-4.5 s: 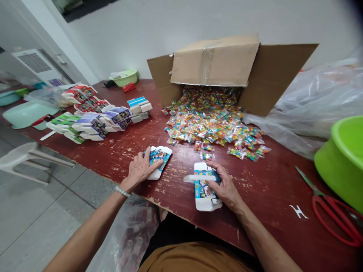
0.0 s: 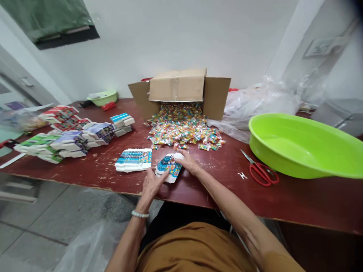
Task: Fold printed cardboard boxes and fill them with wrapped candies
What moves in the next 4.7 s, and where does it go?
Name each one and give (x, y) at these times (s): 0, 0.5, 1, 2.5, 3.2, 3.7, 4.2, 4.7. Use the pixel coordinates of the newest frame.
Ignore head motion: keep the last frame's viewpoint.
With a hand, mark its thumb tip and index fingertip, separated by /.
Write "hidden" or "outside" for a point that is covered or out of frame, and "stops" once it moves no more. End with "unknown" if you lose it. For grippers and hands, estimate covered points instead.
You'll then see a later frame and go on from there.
stack of flat blue printed boxes: (170, 167) (155, 163) (161, 163) (153, 163) stops
small blue printed box: hidden hidden hidden (166, 182) (159, 220) (165, 182) (173, 169) (171, 176)
left hand: (169, 171)/(158, 170) (140, 164)/(140, 157) (154, 165)/(152, 155) (169, 180)/(177, 180) (160, 210)/(176, 216) (177, 189)/(176, 188) (176, 165)/(164, 157) (171, 166)/(170, 165)
right hand: (175, 159)/(175, 151) (164, 157)/(162, 152) (171, 155)/(169, 147) (169, 166)/(169, 158) (168, 206)/(169, 203) (167, 180)/(165, 165) (176, 163)/(176, 153) (173, 167)/(173, 163)

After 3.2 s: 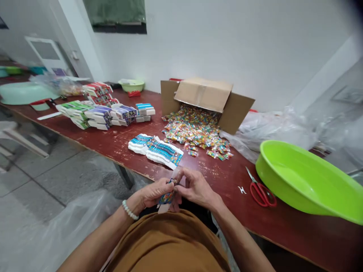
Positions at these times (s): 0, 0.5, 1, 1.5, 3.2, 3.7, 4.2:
small blue printed box: (167, 196) (176, 169) (183, 162) (180, 167) (166, 180) (173, 180) (173, 180)
left hand: (173, 186)/(180, 199) (186, 177)/(185, 177) (187, 159)/(177, 150) (183, 159)/(182, 158) (161, 161)/(175, 164) (171, 164)/(181, 166) (178, 175)/(176, 174)
right hand: (176, 188)/(178, 185) (177, 168)/(178, 156) (187, 157)/(188, 150) (184, 160)/(184, 157) (170, 169)/(173, 168) (173, 173)/(173, 171) (192, 152)/(192, 150)

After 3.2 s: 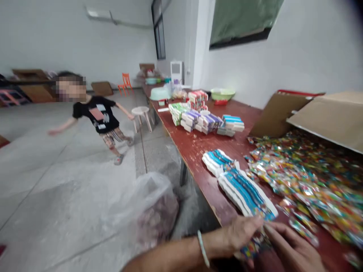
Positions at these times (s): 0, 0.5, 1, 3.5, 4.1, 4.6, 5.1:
small blue printed box: (254, 243) (268, 253) (283, 255) (256, 233) (277, 244) (293, 251) outside
left hand: (263, 215)/(283, 234) (273, 227)/(289, 243) (288, 265)/(271, 245) (251, 211)/(256, 225) unknown
right hand: (264, 230)/(266, 227) (274, 247)/(271, 238) (316, 226)/(311, 218) (255, 217)/(249, 223) unknown

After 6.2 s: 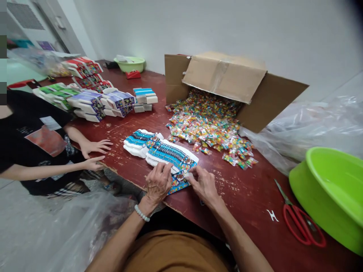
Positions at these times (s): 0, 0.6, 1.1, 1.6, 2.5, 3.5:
small blue printed box: (178, 183) (165, 186) (171, 194) (186, 187) (211, 210) (201, 187)
flat blue printed box: hidden hidden hidden (213, 193) (194, 166) (194, 166)
left hand: (168, 170)/(171, 165) (176, 195)/(179, 190) (183, 199)/(189, 194) (190, 189)/(194, 189) (226, 223)/(222, 227) (204, 187)/(189, 169)
right hand: (186, 176)/(189, 173) (174, 175)/(176, 167) (182, 192)/(183, 189) (219, 184)/(220, 175) (216, 203)/(219, 185) (205, 181)/(205, 172)

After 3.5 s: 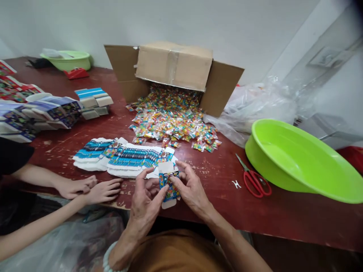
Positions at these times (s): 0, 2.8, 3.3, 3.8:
small blue printed box: (168, 184) hidden hidden (150, 207)

